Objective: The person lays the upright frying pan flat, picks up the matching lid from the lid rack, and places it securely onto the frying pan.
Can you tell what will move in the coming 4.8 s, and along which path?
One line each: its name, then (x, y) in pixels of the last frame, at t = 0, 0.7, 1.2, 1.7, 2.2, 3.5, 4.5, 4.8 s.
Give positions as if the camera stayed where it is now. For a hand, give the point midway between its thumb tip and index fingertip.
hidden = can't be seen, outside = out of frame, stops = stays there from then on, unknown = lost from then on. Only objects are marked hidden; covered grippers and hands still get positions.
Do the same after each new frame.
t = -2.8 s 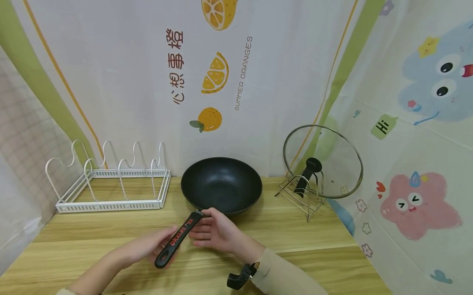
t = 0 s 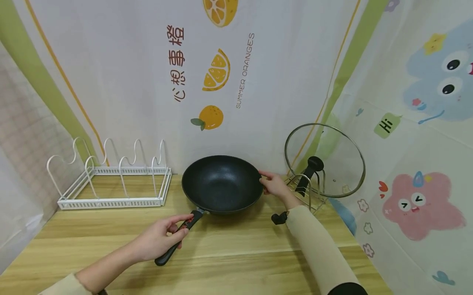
left hand: (188, 225) (185, 223) (182, 221) (180, 220) (177, 219) (171, 217) (169, 215) (168, 214)
right hand: (255, 175) (256, 176) (257, 178) (258, 179) (258, 180) (258, 184) stops

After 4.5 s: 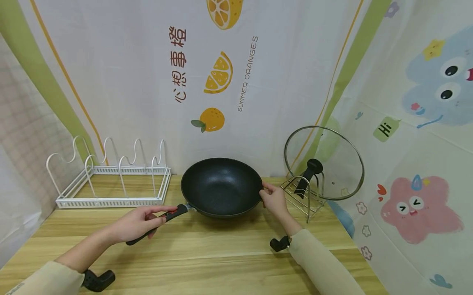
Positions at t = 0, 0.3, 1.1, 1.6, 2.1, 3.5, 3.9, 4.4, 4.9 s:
left hand: (168, 215) (167, 215) (165, 212) (164, 211) (162, 209) (159, 205) stops

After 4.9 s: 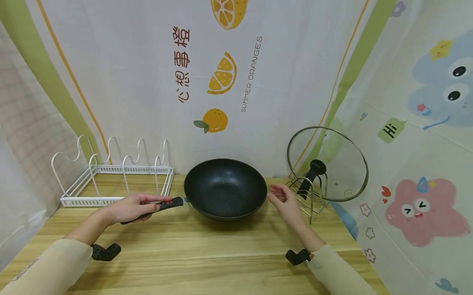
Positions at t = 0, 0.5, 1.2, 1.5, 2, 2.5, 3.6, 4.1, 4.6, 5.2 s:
right hand: (266, 190) (287, 178) (314, 174) (312, 179) (309, 173) (301, 172) (302, 172) (302, 171) (303, 170) (306, 167)

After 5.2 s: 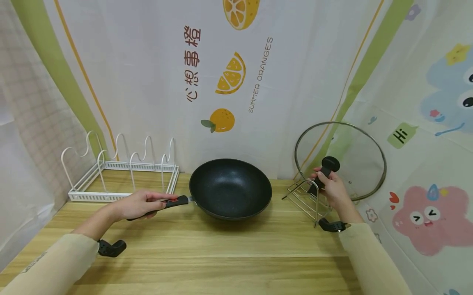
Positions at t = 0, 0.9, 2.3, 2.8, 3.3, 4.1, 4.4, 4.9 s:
glass lid with black handle: (341, 161) (348, 150) (340, 134) (321, 137) (306, 144) (282, 155) (276, 157) (263, 163)
right hand: (312, 170) (318, 161) (312, 148) (298, 149) (288, 152) (270, 159) (264, 161) (253, 165)

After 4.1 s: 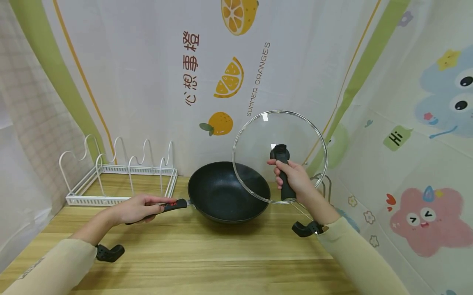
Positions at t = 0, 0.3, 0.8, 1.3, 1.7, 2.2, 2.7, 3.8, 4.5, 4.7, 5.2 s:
glass lid with black handle: (280, 157) (274, 160) (261, 165) (251, 172) (247, 176) (244, 178) (241, 182) (238, 185) (235, 187) (233, 188) (231, 188)
right hand: (268, 161) (263, 163) (252, 168) (243, 170) (238, 172) (236, 172) (236, 172) (234, 173) (230, 175) (229, 176) (226, 177)

